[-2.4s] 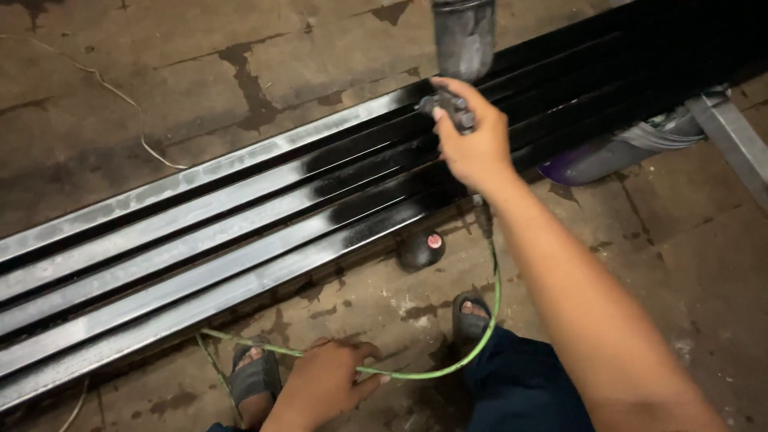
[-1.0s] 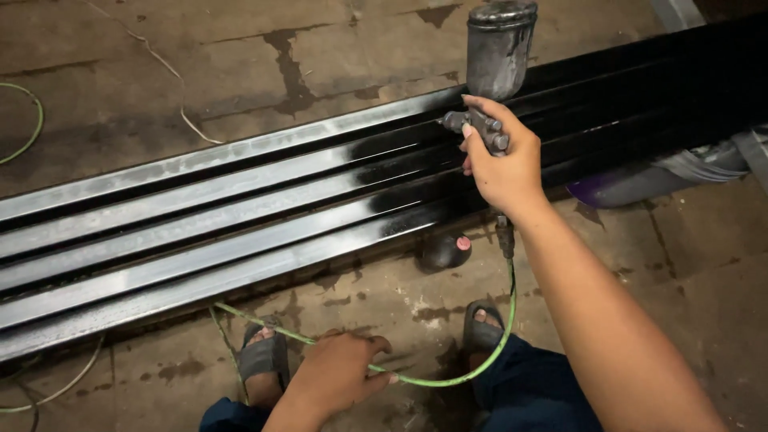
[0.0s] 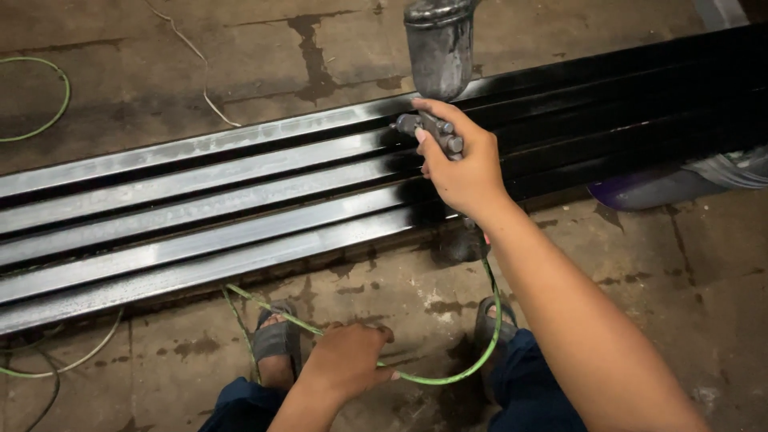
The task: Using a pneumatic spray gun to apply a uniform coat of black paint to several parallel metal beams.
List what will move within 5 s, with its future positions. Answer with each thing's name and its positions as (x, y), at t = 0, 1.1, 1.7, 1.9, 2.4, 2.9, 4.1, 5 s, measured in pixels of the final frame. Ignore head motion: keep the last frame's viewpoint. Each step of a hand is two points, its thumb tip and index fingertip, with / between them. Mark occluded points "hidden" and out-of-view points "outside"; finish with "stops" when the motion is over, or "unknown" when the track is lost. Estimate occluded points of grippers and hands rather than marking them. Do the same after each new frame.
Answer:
gray pneumatic spray gun with paint cup: (438, 124) (474, 118) (524, 111) (549, 105) (588, 83) (548, 88) (472, 106) (431, 93)
green air hose: (414, 378) (418, 378) (427, 373) (437, 369) (456, 363) (453, 370) (446, 382) (442, 377)
left hand: (397, 377)/(385, 347) (399, 377)/(389, 346) (403, 372)/(398, 339) (419, 372)/(410, 343) (438, 376)/(434, 347) (437, 372)/(431, 347) (426, 378)/(423, 342) (423, 376)/(419, 343)
right hand: (422, 132)/(413, 105) (456, 123)/(452, 95) (506, 113)/(503, 85) (532, 105)/(530, 78) (572, 82)/(571, 56) (528, 90)/(525, 61) (455, 111)/(447, 85) (415, 101)/(405, 71)

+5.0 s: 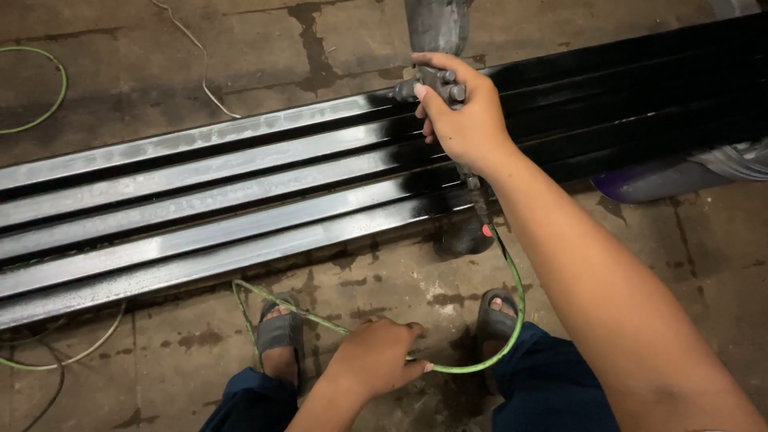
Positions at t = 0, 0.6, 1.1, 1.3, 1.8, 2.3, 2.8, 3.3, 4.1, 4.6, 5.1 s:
gray pneumatic spray gun with paint cup: (438, 82) (480, 76) (522, 70) (534, 68) (574, 59) (614, 57) (580, 65) (550, 65) (595, 61) (591, 74) (533, 84)
green air hose: (446, 368) (446, 367) (449, 363) (448, 360) (450, 353) (458, 347) (456, 354) (453, 359) (456, 351) (455, 360) (450, 370)
left hand: (428, 367)/(423, 335) (429, 366)/(422, 335) (431, 364)/(424, 336) (430, 364)/(426, 337) (434, 364)/(433, 334) (443, 364)/(441, 339) (438, 363)/(440, 336) (435, 365)/(438, 336) (438, 364)/(436, 337) (438, 368)/(434, 344) (434, 372)/(418, 351)
right hand: (421, 90)/(411, 59) (462, 80)/(453, 53) (503, 72)/(501, 44) (515, 69)/(513, 41) (557, 59)/(554, 31) (595, 56)/(596, 31) (559, 65)/(555, 40) (528, 70)/(524, 40) (581, 61)/(583, 33) (570, 74)/(573, 46) (511, 88)/(507, 57)

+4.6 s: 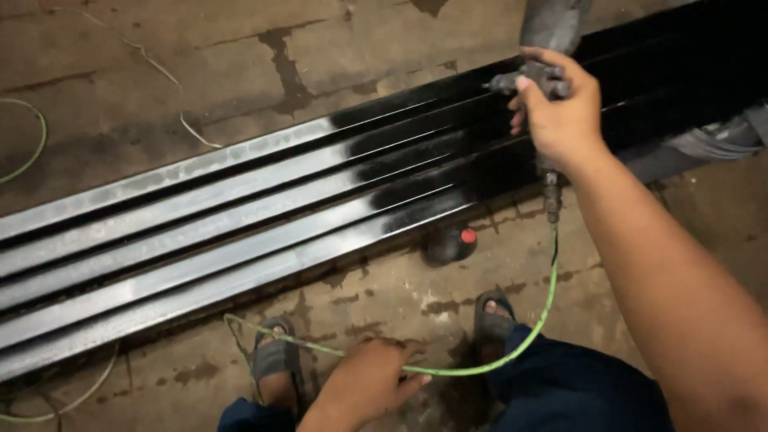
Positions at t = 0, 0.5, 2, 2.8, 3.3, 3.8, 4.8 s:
gray pneumatic spray gun with paint cup: (542, 77) (483, 94) (496, 99) (575, 177) (546, 244) (469, 261) (343, 303)
green air hose: (444, 372) (438, 384) (442, 394) outside outside outside outside
left hand: (426, 383)/(423, 357) (422, 388)/(406, 367) (424, 393)/(402, 384) (405, 423)/(407, 378) outside/(393, 400) outside/(370, 413) outside
right hand: (523, 79)/(521, 52) (462, 99)/(455, 70) (479, 105)/(472, 75) (551, 191)/(570, 151) (532, 255)/(533, 219) (450, 277)/(448, 243) (328, 328)/(321, 288)

